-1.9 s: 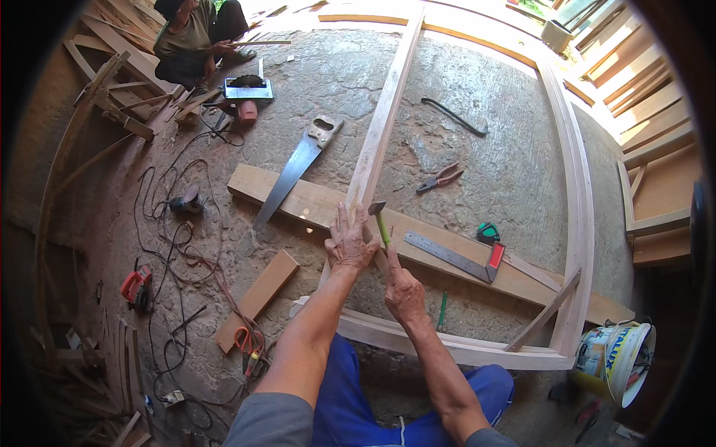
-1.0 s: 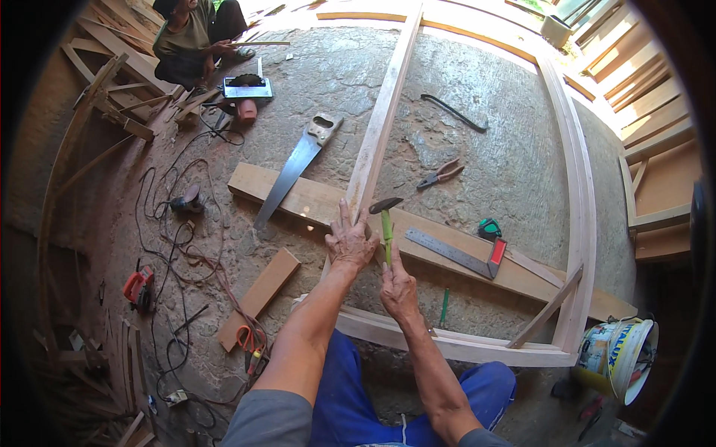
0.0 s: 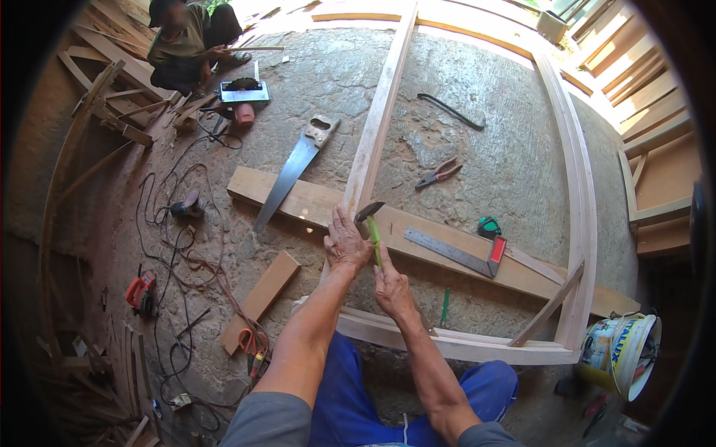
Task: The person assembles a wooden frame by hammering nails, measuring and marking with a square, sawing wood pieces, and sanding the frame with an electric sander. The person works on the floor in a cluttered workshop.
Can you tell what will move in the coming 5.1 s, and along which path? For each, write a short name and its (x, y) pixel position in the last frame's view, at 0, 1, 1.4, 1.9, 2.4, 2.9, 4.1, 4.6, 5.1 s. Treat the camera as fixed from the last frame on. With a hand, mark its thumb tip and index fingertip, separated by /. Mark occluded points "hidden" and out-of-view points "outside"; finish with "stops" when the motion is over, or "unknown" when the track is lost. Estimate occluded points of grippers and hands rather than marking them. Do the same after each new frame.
green-handled hammer: (374, 232) (374, 232) (394, 239) (413, 257) (384, 284) stops
steel try square with red handle: (461, 257) (461, 257) (461, 257) (461, 257) (461, 257) (452, 254) (477, 246) (554, 282) (577, 339)
green carpenter pencil: (444, 306) (444, 306) (444, 306) hidden hidden hidden hidden hidden (541, 377)
left hand: (374, 234)/(337, 203) (335, 225)/(327, 212) (338, 217)/(335, 211) (351, 220)/(328, 202) (354, 223)/(333, 206) (354, 222)/(331, 205) (431, 327)/(446, 292) (504, 323)/(512, 298) (530, 371)/(548, 343)
right hand: (379, 260)/(389, 233) (376, 271)/(385, 242) (388, 280)/(399, 259) (420, 285)/(419, 270) (440, 295)/(441, 290) (468, 275)/(467, 256) (466, 270)/(465, 271) (533, 312)/(530, 301) (547, 371)/(549, 365)

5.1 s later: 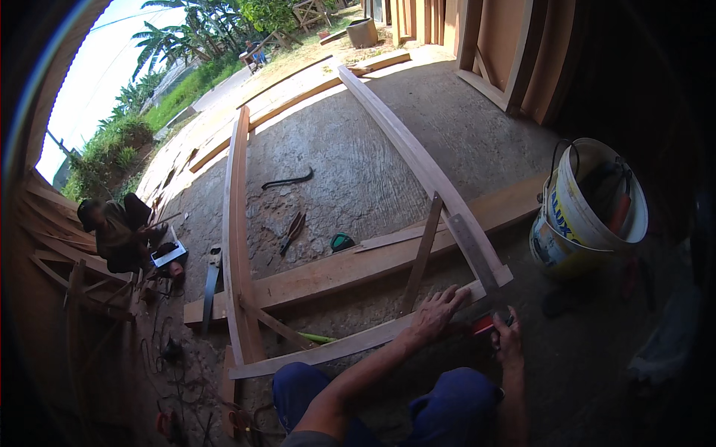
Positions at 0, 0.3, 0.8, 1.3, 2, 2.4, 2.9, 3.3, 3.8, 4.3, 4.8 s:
steel try square with red handle: (478, 263) (489, 272) (496, 257) (501, 261) (499, 255) (503, 255) (503, 257) (509, 276) (447, 296) (242, 370) (237, 367)
green carpenter pencil: (509, 321) (511, 314) (519, 299) (520, 298) (521, 293) (540, 286) (533, 287) (565, 297) (612, 313) (248, 349) (228, 354)
left hand: (467, 327)/(465, 289) (462, 329)/(462, 286) (480, 318)/(494, 284) (478, 316)/(493, 285) (480, 315)/(494, 285) (483, 314)/(497, 285) (478, 313)/(493, 283) (485, 314)/(499, 286) (444, 292)/(448, 272) (271, 383)/(269, 379) (272, 372)/(279, 372)
right hand: (494, 313)/(496, 305) (492, 310)/(492, 304) (495, 293)/(496, 290) (496, 293)/(494, 290) (504, 289)/(500, 286) (524, 277)/(520, 274) (512, 288)/(511, 283) unknown

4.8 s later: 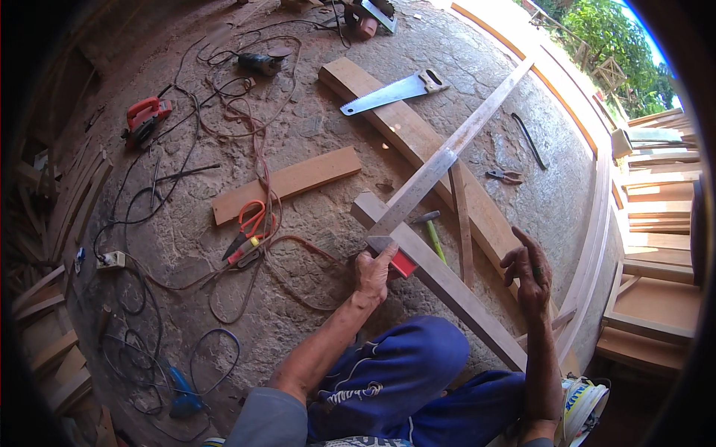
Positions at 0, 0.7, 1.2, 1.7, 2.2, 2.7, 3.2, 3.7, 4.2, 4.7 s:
steel try square with red handle: (403, 208) (398, 203) (397, 204) (398, 204) (411, 180) (363, 195) (291, 211) (313, 212) stops
green carpenter pencil: (537, 272) hidden hidden (421, 198) (399, 193) (424, 205) hidden hidden hidden hidden
hand saw with wooden handle: (396, 92) (396, 92) (396, 92) (396, 92) (396, 92) (396, 92) (396, 92) (396, 92) (392, 61) (387, 70)
left hand: (392, 241)/(393, 246) (393, 239)/(396, 247) (392, 240)/(396, 254) (397, 240)/(399, 243) (397, 240)/(398, 242) (358, 235)/(359, 238) (305, 234)/(315, 242) (326, 113)/(330, 128) (320, 51)/(333, 61) (257, 4)/(275, 8)
right hand: (523, 251)/(516, 230) (492, 233)/(482, 221) (481, 227)/(471, 216) (418, 189)/(412, 198) (386, 197)/(394, 204) (406, 213)/(412, 215) (393, 271)/(391, 248) (389, 257)/(400, 225) (378, 249)/(390, 220) (436, 232)/(475, 210)

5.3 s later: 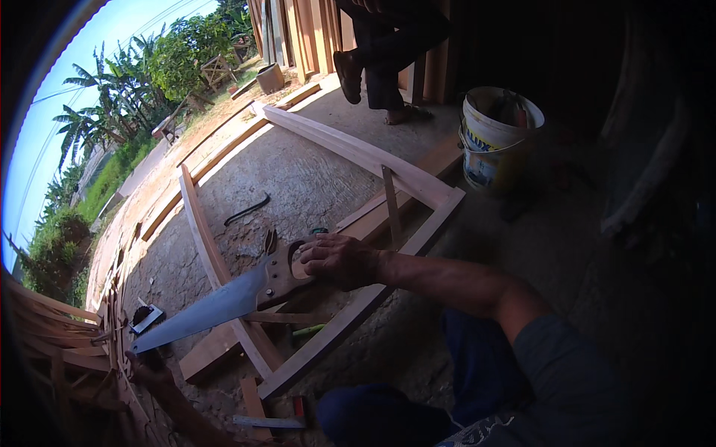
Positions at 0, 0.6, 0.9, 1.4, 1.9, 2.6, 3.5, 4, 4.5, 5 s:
hand saw with wooden handle: (229, 302) (311, 186) (406, 185) (470, 193) (471, 194) (482, 201) (481, 212) (495, 219) (479, 212) (478, 210)
braced wooden frame: (367, 302) (367, 302) (367, 302) (367, 302) (367, 302) (362, 276) (358, 281) stops
left hand: (128, 352)/(138, 338) (362, 314)/(350, 297) (358, 318)/(346, 302) (424, 263)/(410, 231) (425, 241)/(416, 233) (405, 246)/(388, 240) stops
right hand: (313, 279)/(308, 272) (342, 212)/(346, 205) (477, 197)/(470, 191) (535, 217)/(525, 203) (526, 222)/(519, 210) (525, 236)/(523, 215) (522, 239)/(518, 221) (537, 250)/(534, 228) (518, 239)/(515, 218) (520, 239)/(516, 219)

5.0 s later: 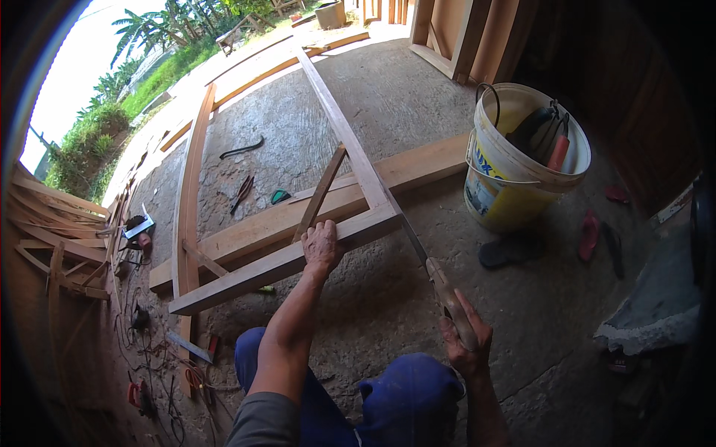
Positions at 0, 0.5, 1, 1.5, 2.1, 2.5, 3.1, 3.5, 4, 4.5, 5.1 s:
hand saw with wooden handle: (421, 250) (422, 253) (435, 281) (411, 226) (415, 259) (400, 200) (423, 283) (398, 217) (402, 212) (401, 210) (423, 285)
right hand: (442, 319)/(458, 290) (445, 321)/(460, 291) (464, 360)/(476, 333) (435, 292)/(445, 267) (436, 320)/(445, 294) (417, 264)/(428, 239) (435, 340)/(442, 315) (421, 284)/(426, 258) (419, 280)/(426, 253) (422, 281)/(427, 255) (435, 341)/(440, 315)

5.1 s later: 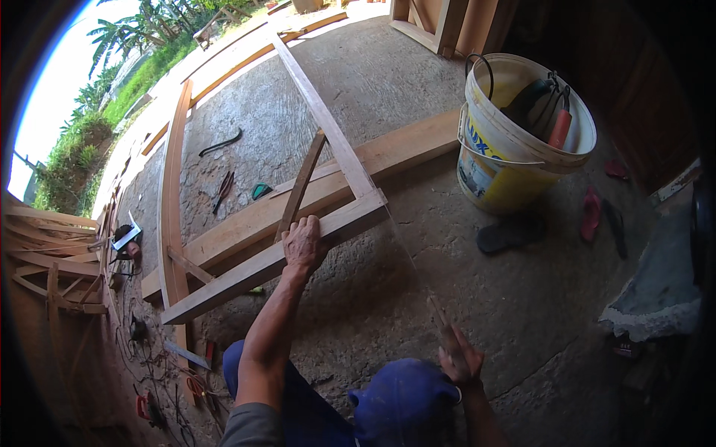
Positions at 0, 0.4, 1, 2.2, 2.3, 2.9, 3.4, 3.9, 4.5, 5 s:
hand saw with wooden handle: (422, 279) (392, 206) (422, 278) (383, 187) (381, 183) (395, 205) (389, 191) (392, 201) (414, 265) (410, 258)
right hand: (438, 340)/(441, 313) (419, 279)/(424, 248) (440, 338)/(444, 312) (439, 329)/(441, 306) (432, 316)/(436, 290) (417, 270)/(420, 242) (410, 262)/(415, 235) (413, 261)/(417, 233) (439, 333)/(439, 307) (436, 327)/(437, 295)

